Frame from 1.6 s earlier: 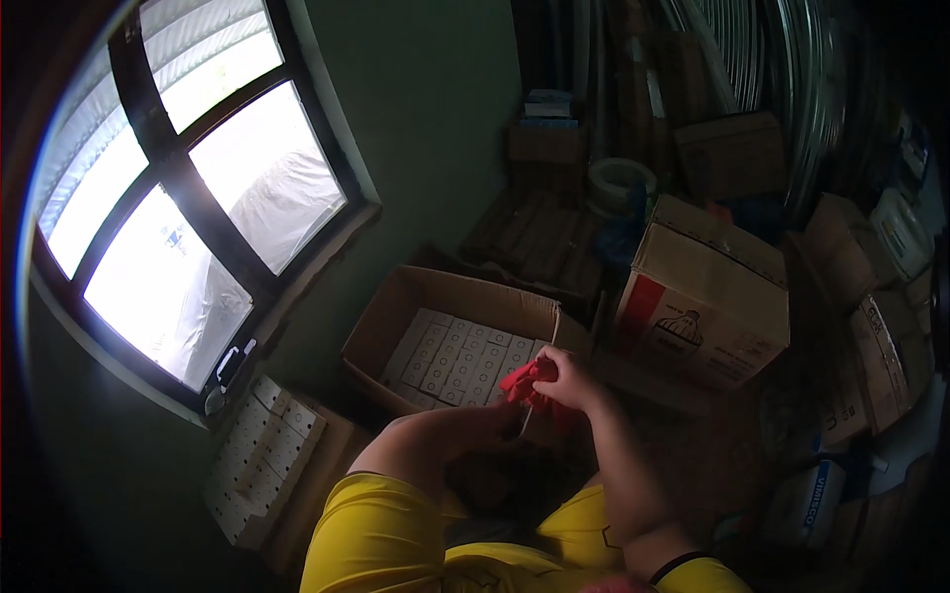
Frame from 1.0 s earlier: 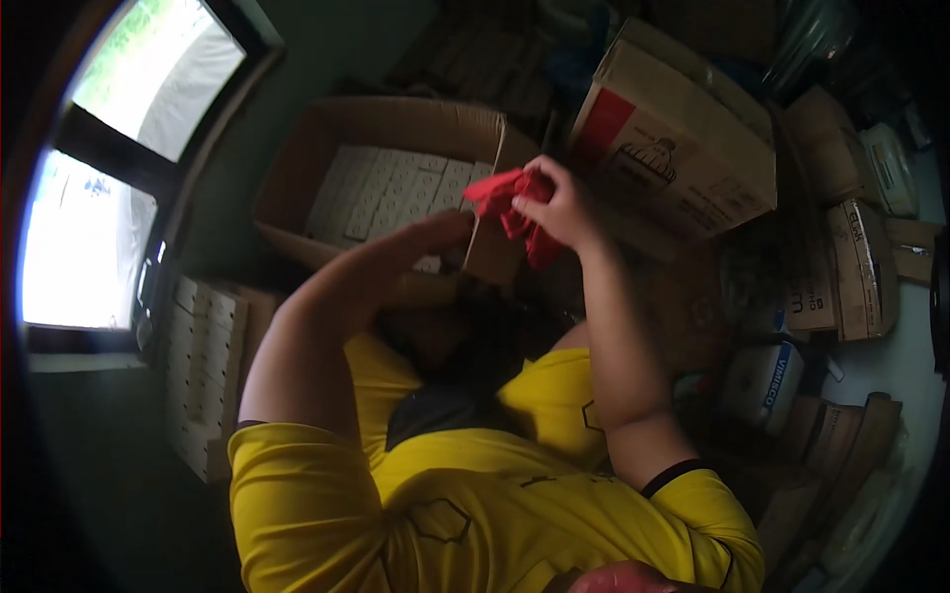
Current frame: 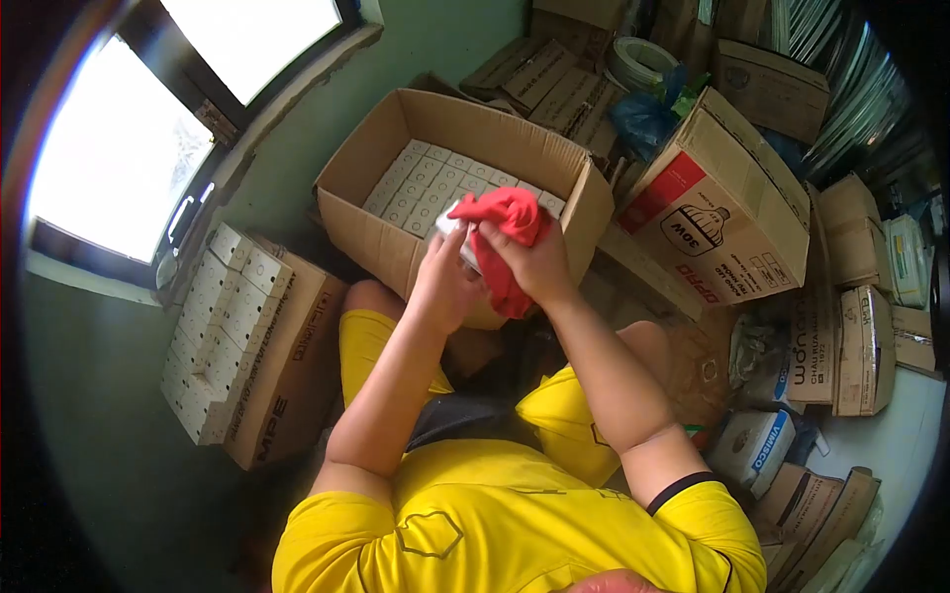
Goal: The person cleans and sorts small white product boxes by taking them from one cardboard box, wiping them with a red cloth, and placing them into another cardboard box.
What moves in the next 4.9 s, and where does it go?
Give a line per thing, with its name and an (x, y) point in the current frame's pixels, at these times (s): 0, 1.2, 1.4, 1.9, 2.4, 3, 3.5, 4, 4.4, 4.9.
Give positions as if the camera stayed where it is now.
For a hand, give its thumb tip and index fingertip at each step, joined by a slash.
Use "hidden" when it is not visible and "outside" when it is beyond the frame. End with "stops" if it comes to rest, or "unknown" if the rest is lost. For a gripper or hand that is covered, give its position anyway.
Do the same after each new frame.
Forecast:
red cloth: (505, 237) (537, 210) (528, 231) (565, 222) (548, 245) (598, 295) (526, 365) (557, 219) (598, 199) (500, 264)
small white box: (460, 237) (457, 189) (498, 200) (530, 247) (500, 242) (538, 277) (494, 337) (523, 218) (569, 196) (464, 227)
left hand: (457, 224)/(467, 215) (469, 176)/(435, 153) (510, 207)/(478, 165) (542, 268)/(534, 219) (524, 264)/(491, 230) (490, 276)/(504, 250) (471, 330)/(497, 287) (523, 195)/(520, 153) (572, 196)/(569, 174) (456, 248)/(447, 227)
right hand: (485, 233)/(492, 208) (557, 229)/(540, 189) (515, 252)/(542, 190) (573, 222)/(569, 202) (539, 242)/(547, 218) (588, 294)/(605, 264) (492, 380)/(541, 316) (554, 218)/(576, 196) (599, 192)/(601, 185) (466, 280)/(491, 243)

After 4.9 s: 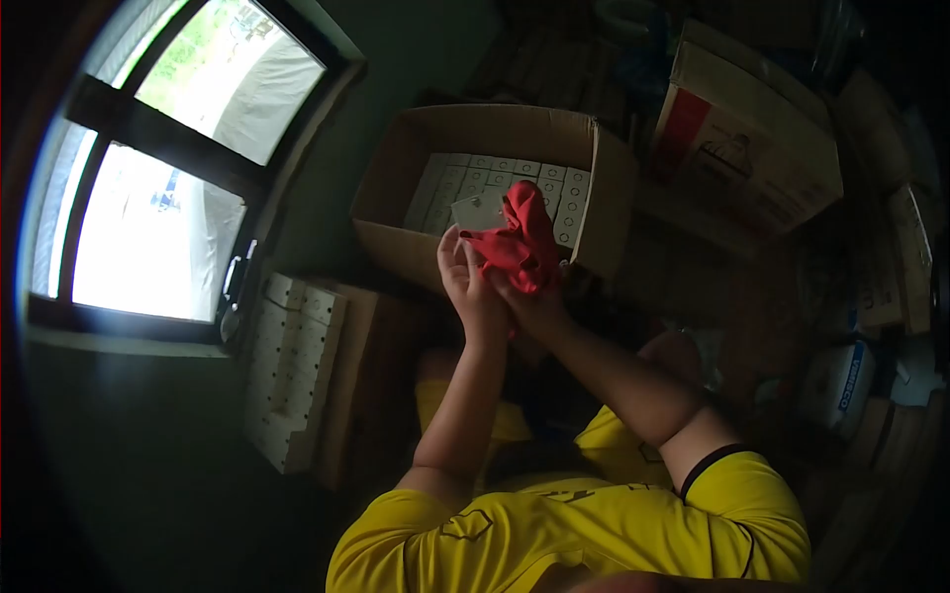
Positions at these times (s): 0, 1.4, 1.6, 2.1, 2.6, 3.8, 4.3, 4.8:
red cloth: (521, 245) (499, 276) (468, 307) (493, 346) (522, 346) (571, 254) (583, 249) (596, 213)
small white box: (478, 219) (455, 298) (449, 361) (438, 374) (460, 381) (287, 413) (285, 413) (287, 396)
left hand: (475, 240)/(465, 224) (426, 312)/(435, 289) (387, 322)/(395, 319) (475, 430)/(433, 381) (470, 429)/(446, 383) (312, 414)/(291, 396) (307, 417)/(286, 399) (308, 395)/(282, 381)
right hand: (492, 268)/(508, 228) (485, 254)/(468, 256) (464, 318)/(448, 313) (477, 295)/(455, 299) (510, 340)/(495, 319) (595, 221)/(570, 195) (616, 211)/(595, 185) (627, 174)/(597, 159)

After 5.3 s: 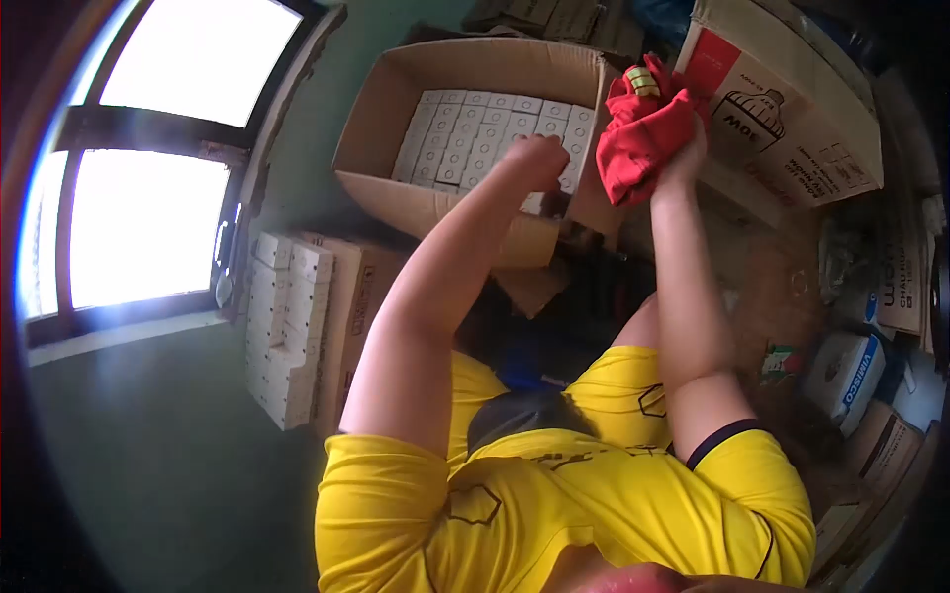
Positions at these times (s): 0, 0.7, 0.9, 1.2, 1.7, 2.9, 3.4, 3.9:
red cloth: (643, 133) (664, 134) (664, 135) (663, 134) (658, 128) (485, 241) (490, 247) (404, 283)
small white box: hidden hidden hidden hidden (536, 200) (397, 236) (419, 288) (358, 341)
left hand: (549, 188)/(562, 164) (561, 222)/(560, 198) (561, 227)/(553, 207) (555, 231)/(547, 214) (538, 200)/(533, 191) (385, 228)/(430, 211) (422, 318)/(418, 274) (359, 374)/(369, 315)
right hand: (689, 102)/(667, 82) (696, 107)/(681, 97) (695, 108)/(675, 94) (693, 104)/(676, 95) (711, 109)/(682, 81) (526, 219)/(497, 143) (485, 225)/(479, 201) (399, 313)/(402, 276)

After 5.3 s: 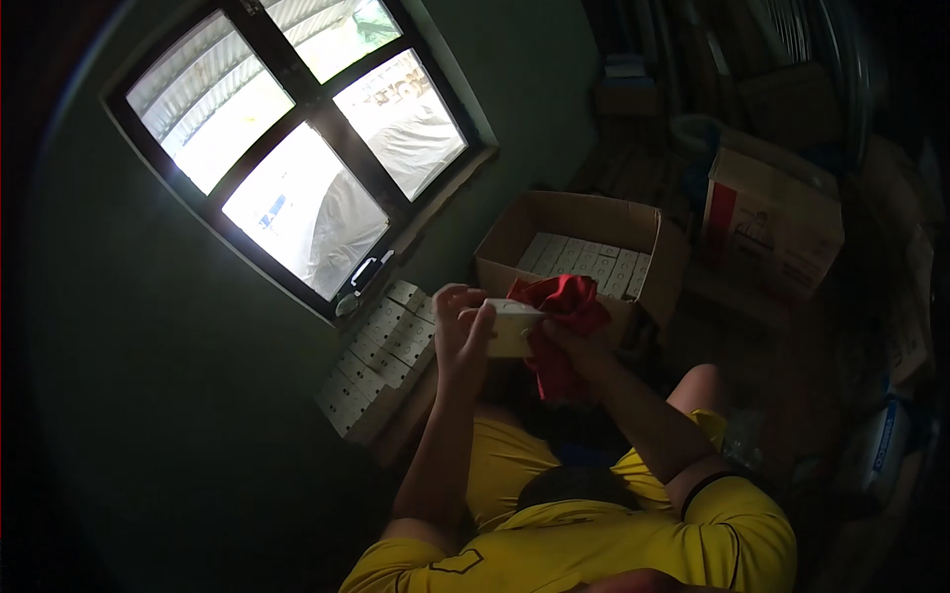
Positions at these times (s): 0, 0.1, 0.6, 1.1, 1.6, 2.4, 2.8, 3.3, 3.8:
red cloth: (564, 323) (575, 313) (548, 333) (527, 342) (556, 329) (592, 303) (612, 297) (697, 271) (695, 286)
small white box: (512, 328) (522, 315) (517, 344) (500, 367) (515, 331) (445, 327) (396, 361) (386, 368) (386, 367)
left hand: (490, 305)/(475, 289) (482, 313)/(492, 303) (478, 306)/(485, 288) (493, 305)/(467, 277) (446, 297)/(470, 289) (443, 317)/(425, 306) (396, 343)/(379, 352) (410, 374)/(385, 357) (405, 374)/(380, 357)
right hand: (545, 324)/(547, 302) (559, 310)/(562, 292) (533, 350)/(531, 328) (515, 365)/(517, 326) (533, 350)/(539, 306) (578, 294)/(580, 275) (598, 272)/(605, 250) (686, 240)/(692, 236) (701, 248)/(688, 256)

